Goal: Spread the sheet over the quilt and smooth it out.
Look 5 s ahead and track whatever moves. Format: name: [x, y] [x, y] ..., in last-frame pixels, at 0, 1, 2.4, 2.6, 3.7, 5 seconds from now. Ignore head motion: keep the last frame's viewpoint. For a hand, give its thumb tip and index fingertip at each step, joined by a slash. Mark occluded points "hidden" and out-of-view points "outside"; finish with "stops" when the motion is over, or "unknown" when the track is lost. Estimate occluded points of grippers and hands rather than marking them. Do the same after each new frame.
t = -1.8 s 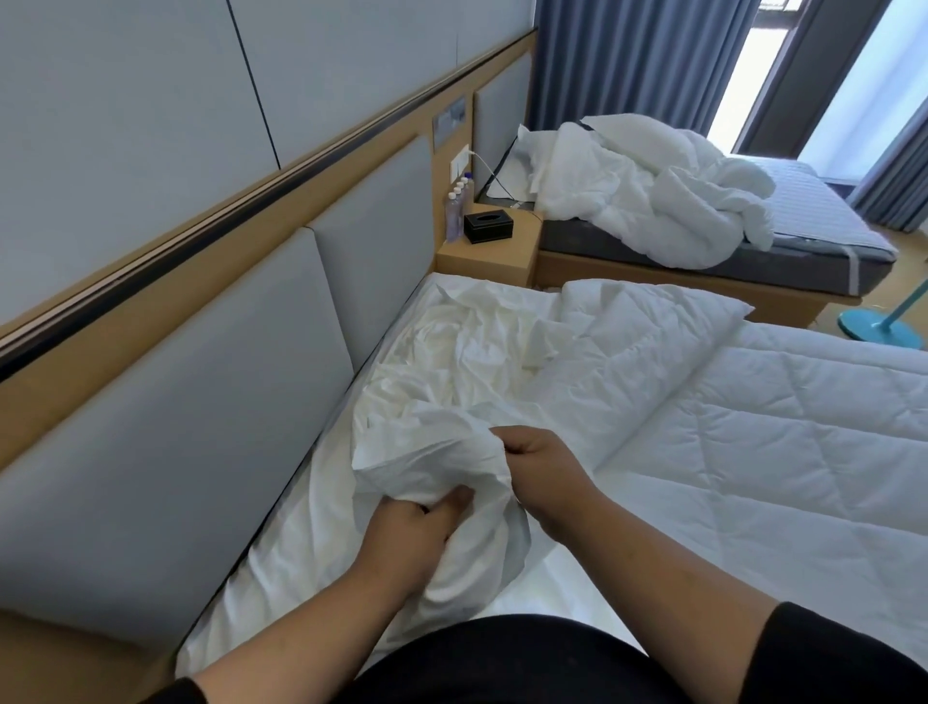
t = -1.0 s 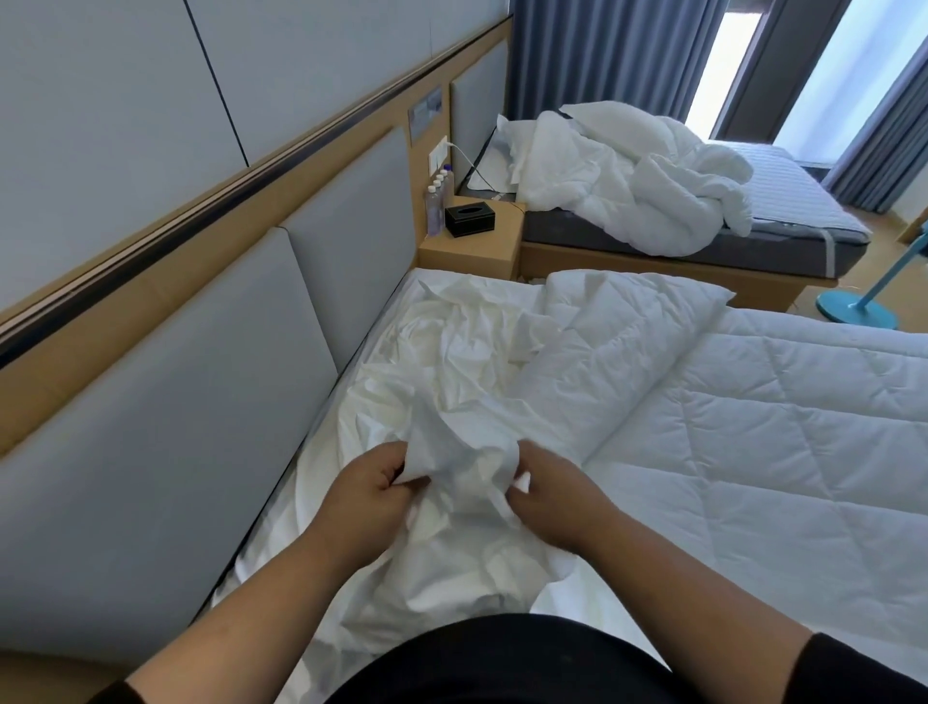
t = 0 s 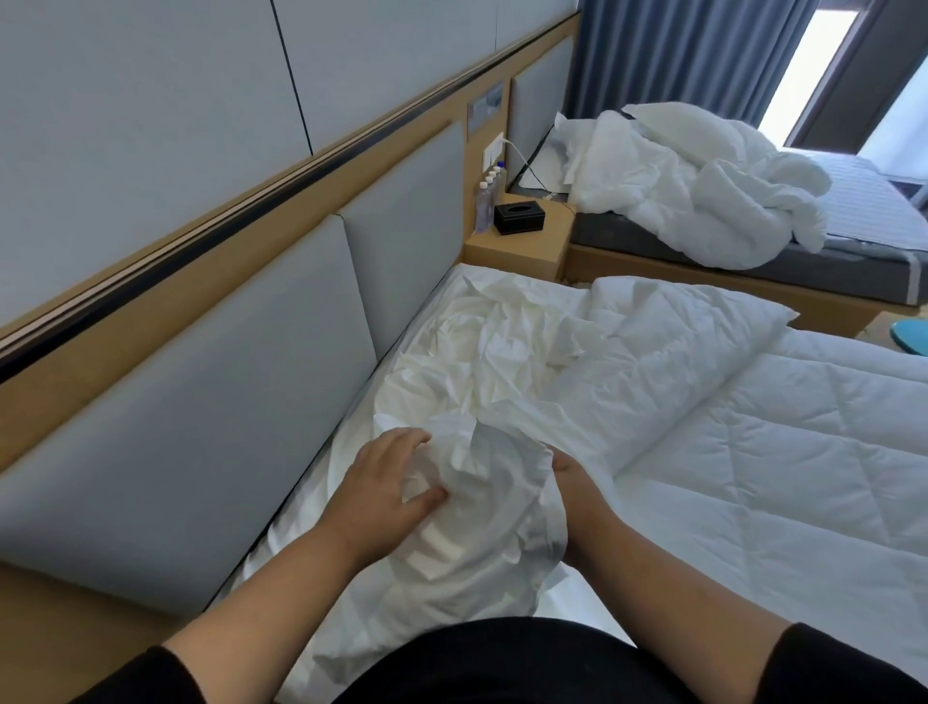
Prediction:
white sheet: [467, 443] [514, 433] [504, 437] [505, 440] [447, 437] [586, 469]
left hand: [445, 485]/[436, 445] [553, 501]/[545, 490] [490, 446]/[491, 448] [498, 431]/[484, 436] [444, 450]/[431, 436] [647, 456]/[628, 419]
right hand: [508, 470]/[519, 472] [557, 473]/[554, 469] [547, 439]/[541, 436] [517, 467]/[512, 432] [497, 395]/[576, 339] [562, 558]/[581, 498]

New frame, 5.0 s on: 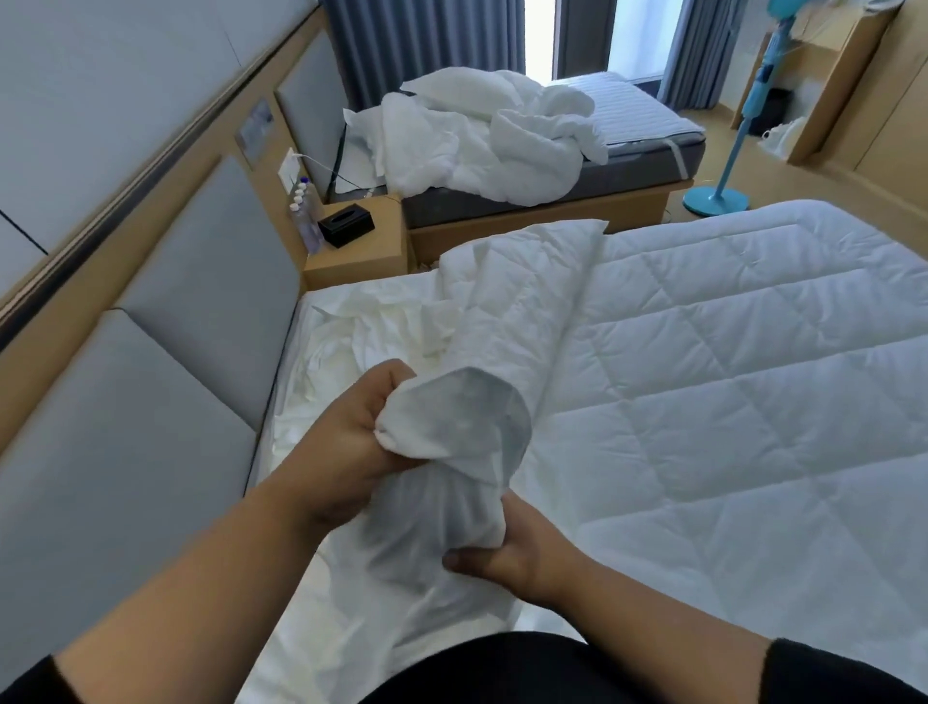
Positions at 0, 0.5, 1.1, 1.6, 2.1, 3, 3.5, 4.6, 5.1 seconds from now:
white sheet: [420, 472] [443, 474] [403, 494] [315, 548] [322, 507] [357, 518] [361, 514] [479, 537] [452, 505]
left hand: [446, 444]/[423, 416] [428, 389]/[477, 274] [346, 457]/[337, 455] [280, 511]/[263, 506] [284, 491]/[266, 485] [337, 506]/[321, 486] [303, 469]/[306, 438] [472, 519]/[452, 520] [393, 458]/[381, 466]
right hand: [444, 557]/[443, 491] [484, 466]/[500, 473] [513, 504]/[535, 497] [440, 588]/[461, 578] [419, 608]/[432, 565] [371, 634]/[444, 542] [480, 632]/[477, 597] [538, 658]/[587, 621] [649, 655]/[686, 597]

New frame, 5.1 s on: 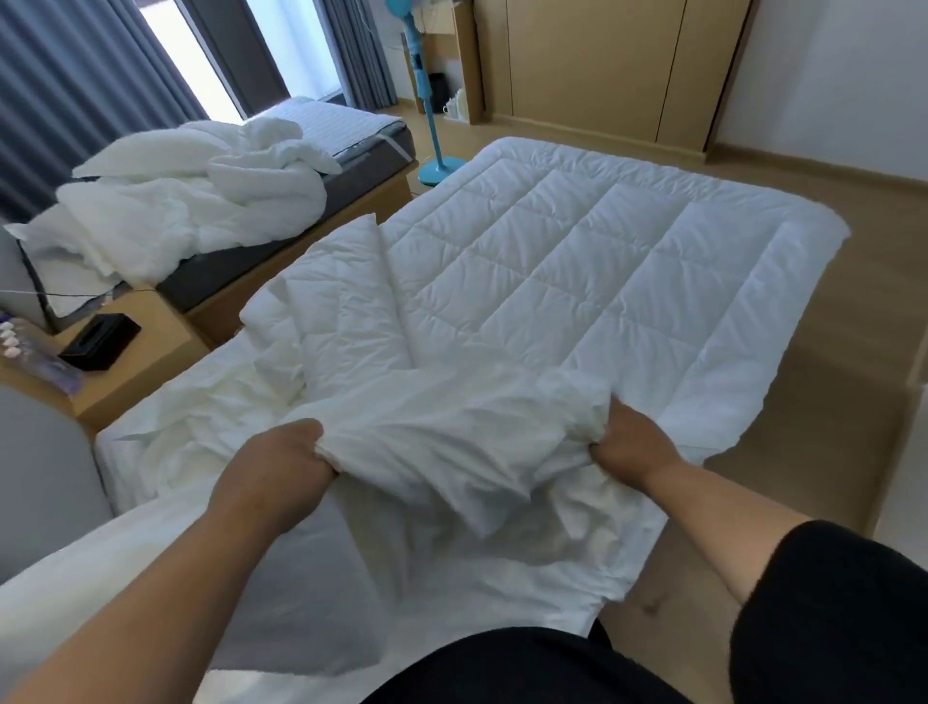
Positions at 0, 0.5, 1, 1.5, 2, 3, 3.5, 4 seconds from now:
white sheet: [399, 450] [388, 453] [384, 458] [351, 539] [358, 552] [376, 675] [405, 624] [349, 576]
left hand: [325, 444]/[319, 457] [242, 468]/[243, 483] [403, 487]/[381, 499] [280, 688]/[279, 679] outside outside/[353, 690] outside [398, 646]/[320, 608]
right hand: [585, 443]/[582, 395] [661, 371]/[666, 353] [467, 506]/[434, 439] [493, 570]/[488, 562] [421, 669]/[388, 614] outside [471, 692]/[478, 637] [447, 482]/[438, 491]

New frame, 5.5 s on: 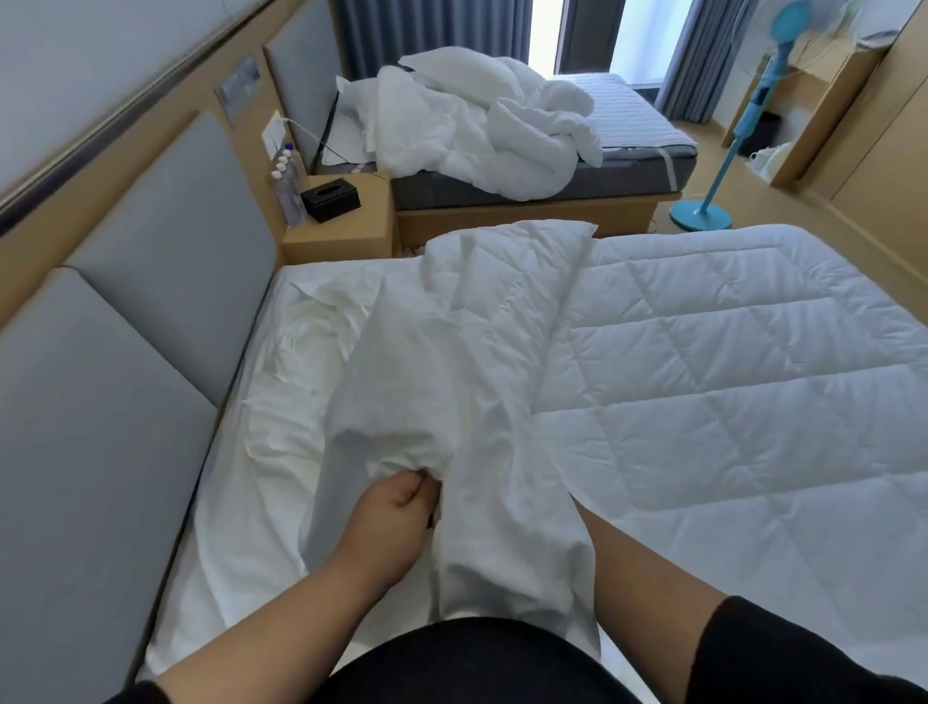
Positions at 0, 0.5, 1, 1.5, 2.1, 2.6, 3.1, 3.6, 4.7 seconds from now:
white sheet: [420, 443] [431, 447] [449, 467] [431, 470] [483, 505] [503, 521] [482, 547] [450, 602] [398, 627]
left hand: [432, 477]/[440, 514] [402, 473]/[415, 502] [376, 443]/[367, 460] [395, 497]/[357, 441] [444, 549]/[457, 552] [470, 542]/[471, 533] [498, 539]/[432, 540] [454, 628]/[450, 620] outside

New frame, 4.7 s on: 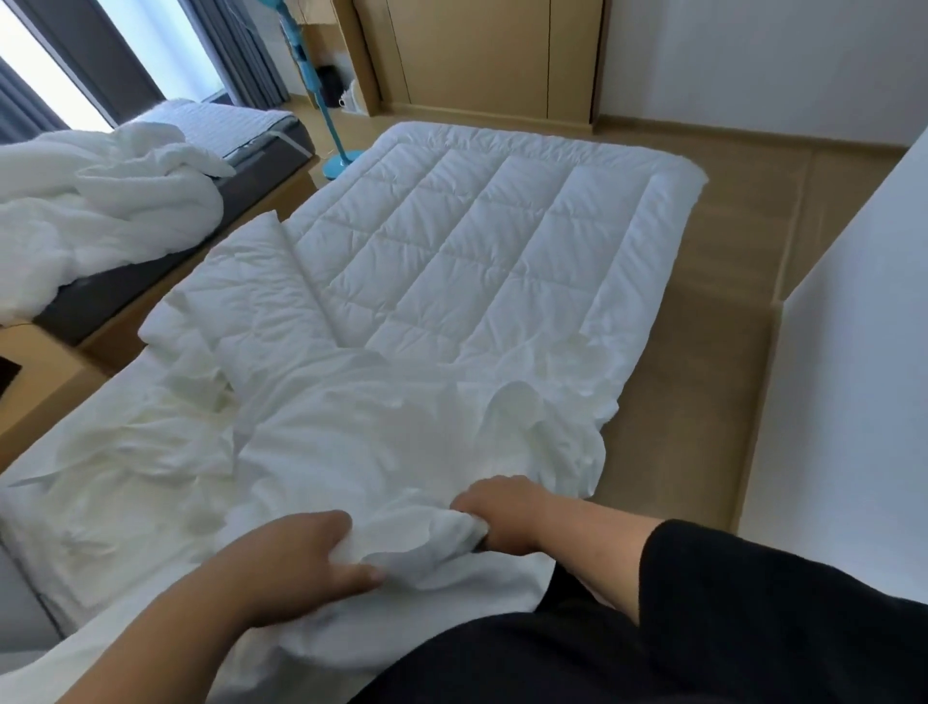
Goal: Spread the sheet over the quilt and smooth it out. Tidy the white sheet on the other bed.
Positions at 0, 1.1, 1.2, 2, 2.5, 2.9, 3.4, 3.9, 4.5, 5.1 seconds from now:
white sheet: [355, 472] [247, 480] stops
left hand: [387, 565]/[329, 565] [698, 274]/[667, 283] [711, 239]/[680, 250] [776, 79]/[755, 94] [801, 13]/[778, 27] outside/[755, 6] outside outside outside outside
right hand: [468, 546]/[454, 524] [747, 284]/[735, 291] [755, 259]/[743, 263] [839, 108]/[841, 116] outside/[867, 6] outside outside outside outside outside

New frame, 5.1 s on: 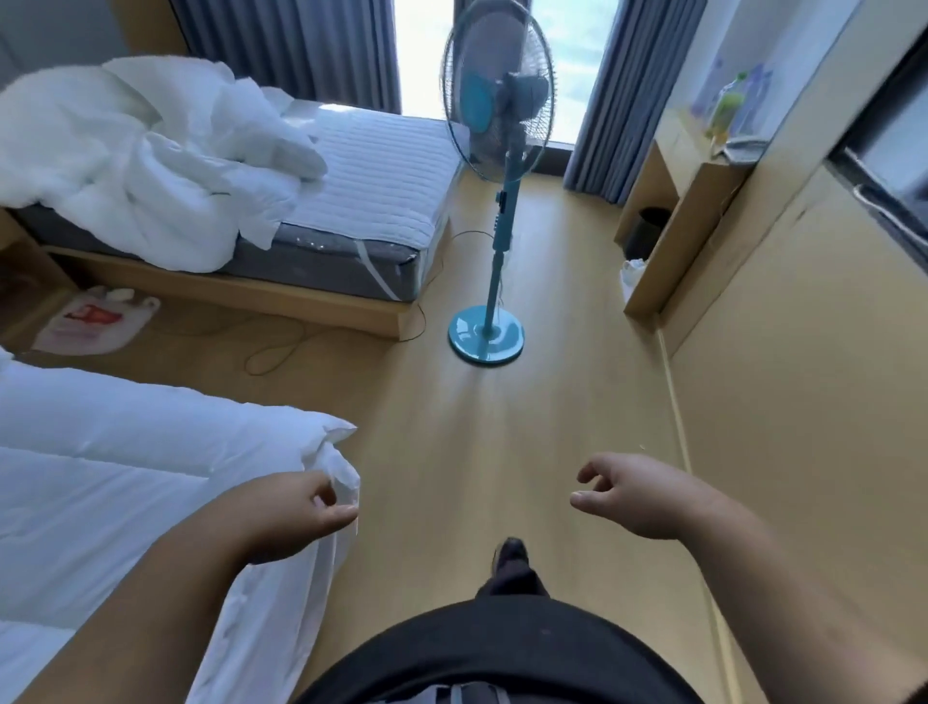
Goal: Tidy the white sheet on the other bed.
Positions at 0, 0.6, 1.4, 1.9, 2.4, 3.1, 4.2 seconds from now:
left hand: [356, 505]/[332, 517] [329, 313]/[315, 330] [154, 216]/[147, 233] [43, 187]/[40, 209] outside outside outside
right hand: [568, 493]/[578, 478] [444, 264]/[452, 264] [256, 177]/[263, 183] [102, 139]/[103, 148] outside outside outside

